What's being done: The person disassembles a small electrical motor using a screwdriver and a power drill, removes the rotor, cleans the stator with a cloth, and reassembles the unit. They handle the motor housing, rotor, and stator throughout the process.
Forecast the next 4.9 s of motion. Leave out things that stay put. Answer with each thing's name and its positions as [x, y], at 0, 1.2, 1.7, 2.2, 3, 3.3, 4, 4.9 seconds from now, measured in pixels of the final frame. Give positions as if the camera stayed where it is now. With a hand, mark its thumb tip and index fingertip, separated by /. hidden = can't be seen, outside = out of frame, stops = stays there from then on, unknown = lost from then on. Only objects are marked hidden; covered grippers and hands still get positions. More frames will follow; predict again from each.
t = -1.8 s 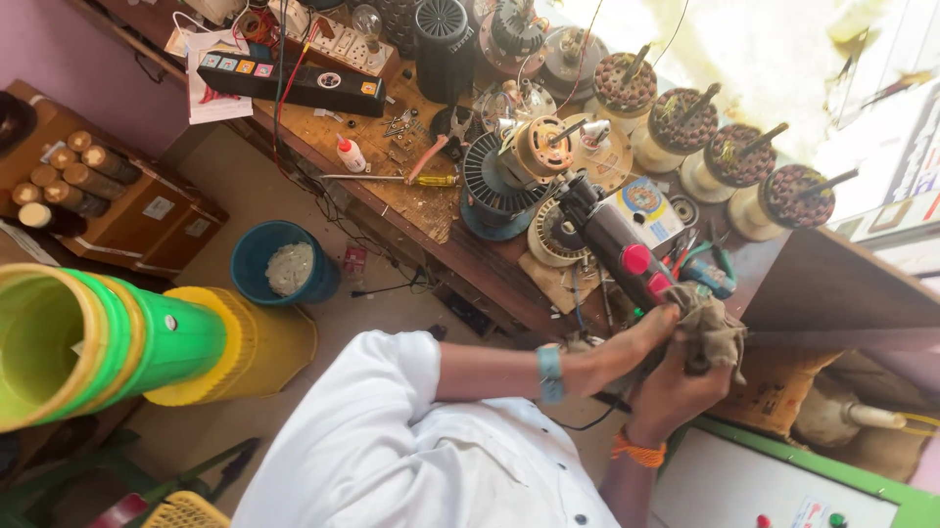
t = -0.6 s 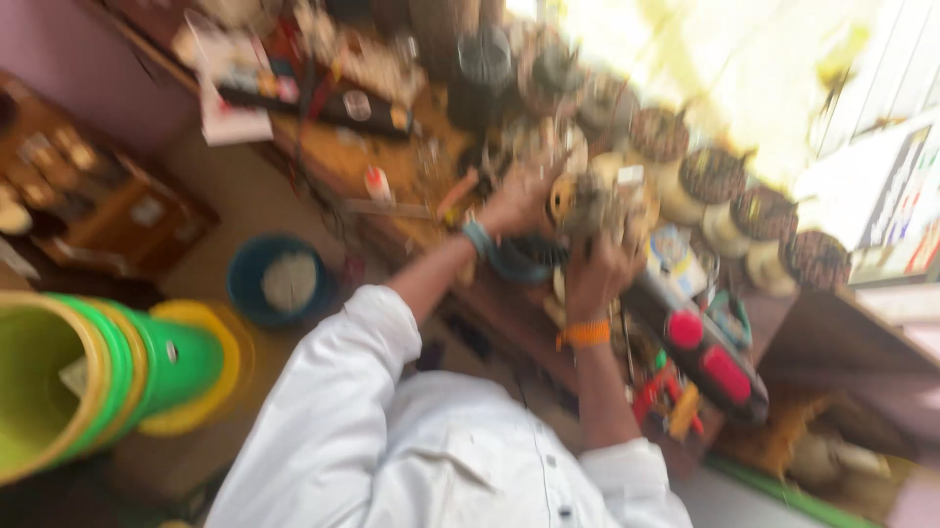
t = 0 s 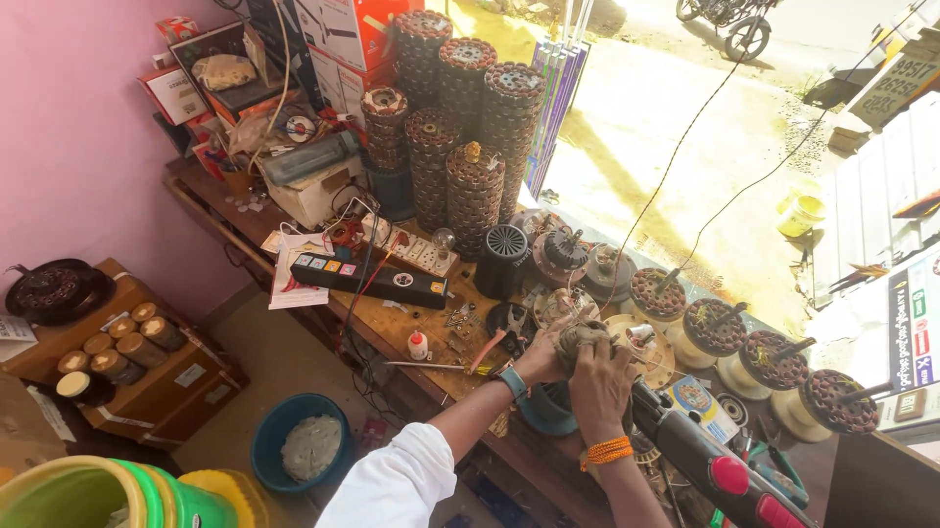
dirty olive-grey cloth: [585, 343] [639, 441] [666, 410] [689, 384] stops
small brass-coloured fan motor: [573, 352] [592, 362] [590, 360] [598, 363] [607, 376] [608, 376] [603, 370] [589, 385]
black fan stand with pink knobs: [712, 462] [712, 462] [712, 462] [695, 461] [691, 442] [682, 454] [708, 452] [707, 424]
left hand: [606, 373]/[619, 322] [593, 400]/[586, 307] [590, 404]/[587, 310] [594, 406]/[595, 311] [608, 425]/[571, 363] [617, 422]/[572, 367] [629, 289]/[624, 316] [616, 327]/[600, 343]
right hand: [588, 364]/[588, 349] [689, 455]/[696, 425] unknown

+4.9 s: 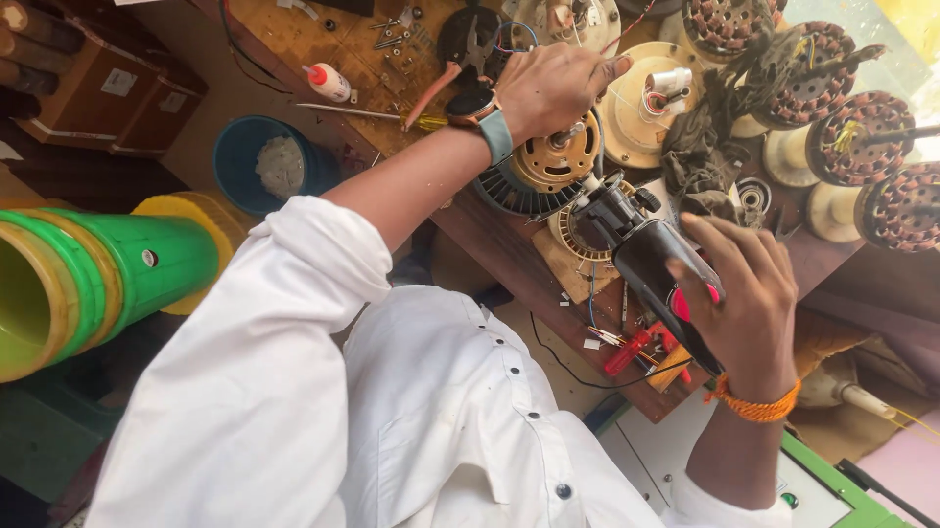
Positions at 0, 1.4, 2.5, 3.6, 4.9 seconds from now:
small brass-coloured fan motor: [558, 151] [586, 156] [590, 156] stops
black fan stand with pink knobs: [664, 279] [678, 295] stops
left hand: [624, 63]/[596, 83] [656, 69]/[629, 89] [639, 86]/[635, 90] [655, 94]/[642, 99] [689, 74]/[645, 93]
right hand: [658, 257]/[681, 219] [608, 130]/[622, 125] [617, 149]/[648, 129] [629, 144]/[653, 140] [646, 154]/[623, 134]

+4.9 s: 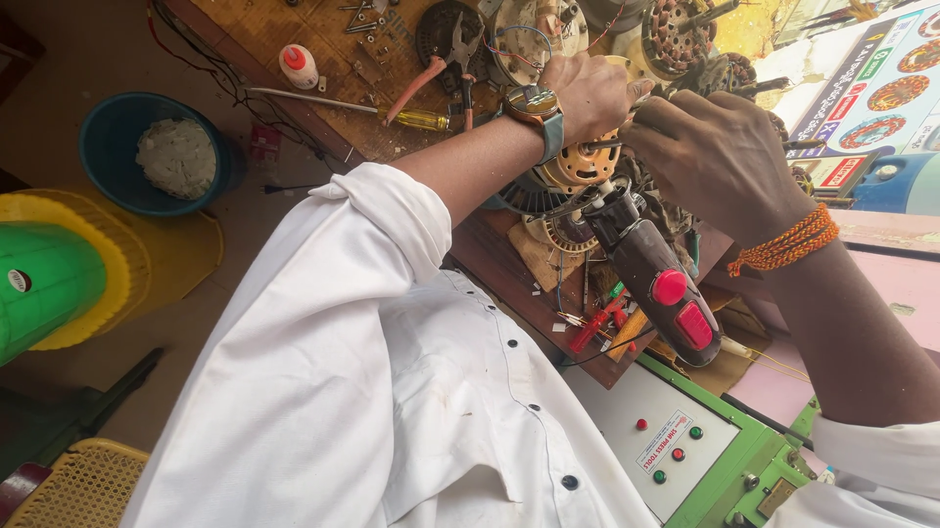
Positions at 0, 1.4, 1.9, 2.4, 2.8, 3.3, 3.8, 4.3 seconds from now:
black fan stand with pink knobs: [660, 282] [660, 282] [660, 282] [660, 282] [660, 282] [653, 281] [633, 275] [657, 261]
left hand: [651, 87]/[607, 100] [652, 99]/[604, 94] [658, 102]/[609, 92] [656, 101]/[609, 89] [658, 102]/[614, 92] [629, 86]/[600, 95] [510, 188]/[586, 109] [536, 187]/[606, 110]
right hand: [649, 158]/[632, 139] [621, 138]/[652, 142] [614, 140]/[649, 140] [610, 142]/[632, 132] [630, 173]/[670, 174] [591, 273]/[636, 205] [590, 270]/[629, 220] [614, 265]/[654, 211]

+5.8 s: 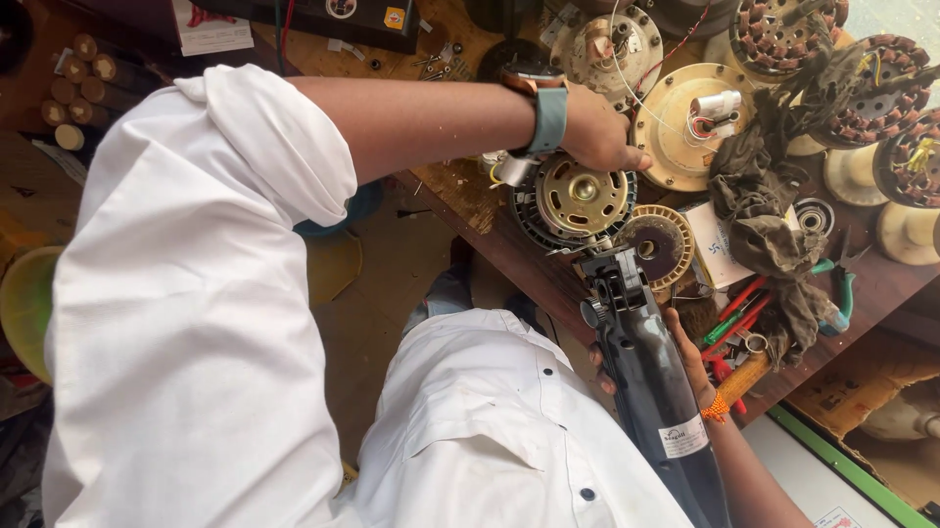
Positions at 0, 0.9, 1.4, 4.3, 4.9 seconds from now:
small brass-coloured fan motor: [582, 202] [605, 199] [622, 192] [589, 211] [596, 200]
black fan stand with pink knobs: [649, 381] [736, 326] [712, 315] [673, 364] [673, 364]
metal motor end cover with small cylinder: [583, 191] [623, 192] [639, 186] [603, 213] [608, 199]
left hand: [650, 170]/[608, 138] [520, 234]/[518, 204] [572, 216]/[565, 150] outside [552, 241]/[588, 114]
right hand: [675, 306]/[599, 316] [698, 312]/[705, 259] [672, 311]/[708, 246] [685, 293]/[723, 253] [562, 239]/[667, 142]

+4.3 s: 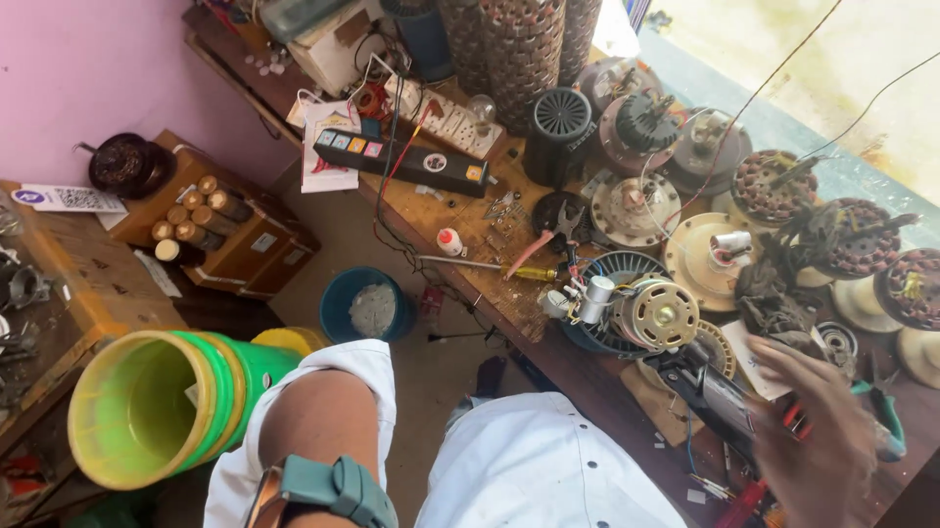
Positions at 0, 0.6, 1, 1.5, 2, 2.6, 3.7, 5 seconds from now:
metal motor end cover with small cylinder: [664, 315] [660, 311] [658, 319] [659, 305] [662, 308] [679, 320] [674, 305] [688, 311]
left hand: outside [612, 348]/[641, 243] [614, 340]/[656, 236] [615, 330]/[653, 243] [606, 329]/[654, 244] [618, 320]/[609, 261] [618, 321]/[669, 237] [628, 328]/[676, 252]
right hand: [747, 385]/[775, 347] [618, 349]/[703, 269] [616, 342]/[680, 283] [617, 323]/[679, 275] [626, 330]/[672, 276] [637, 339]/[698, 282] [634, 325]/[695, 276] [647, 331]/[700, 273]

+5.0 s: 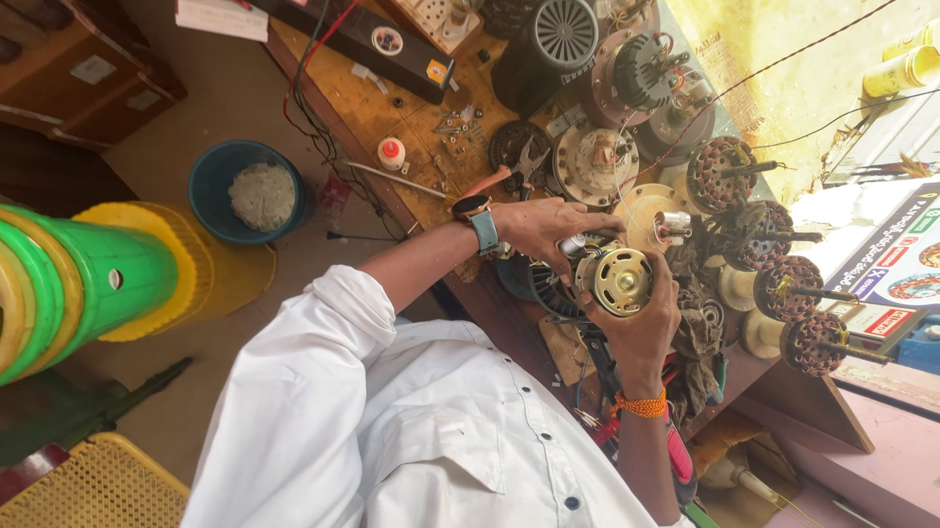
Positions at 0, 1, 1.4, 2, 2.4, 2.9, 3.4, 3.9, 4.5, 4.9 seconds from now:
black fan stand with pink knobs: [673, 440] [673, 440] [673, 440] [673, 440] [673, 440] [673, 440] [673, 440] [673, 440] [673, 440] [640, 387]
metal motor end cover with small cylinder: [623, 282] [635, 282] [637, 282] [625, 274] [627, 272] [617, 272] [617, 288] [613, 258] [598, 241] [581, 243]
left hand: [561, 284]/[626, 221] [579, 282]/[582, 201] [577, 277]/[580, 226] [568, 263]/[585, 231] [591, 254]/[595, 234] [580, 253]/[595, 230] [566, 295]/[622, 242] [600, 334]/[636, 212] [579, 283]/[602, 190] [557, 285]/[598, 190]
right hand: [584, 295]/[646, 252] [601, 299]/[652, 249] [600, 290]/[655, 246] [581, 289]/[645, 239] [574, 291]/[652, 243] [578, 287]/[639, 246] [584, 309]/[635, 249] [630, 221]/[667, 169] [678, 308]/[667, 299] [601, 351]/[622, 328]

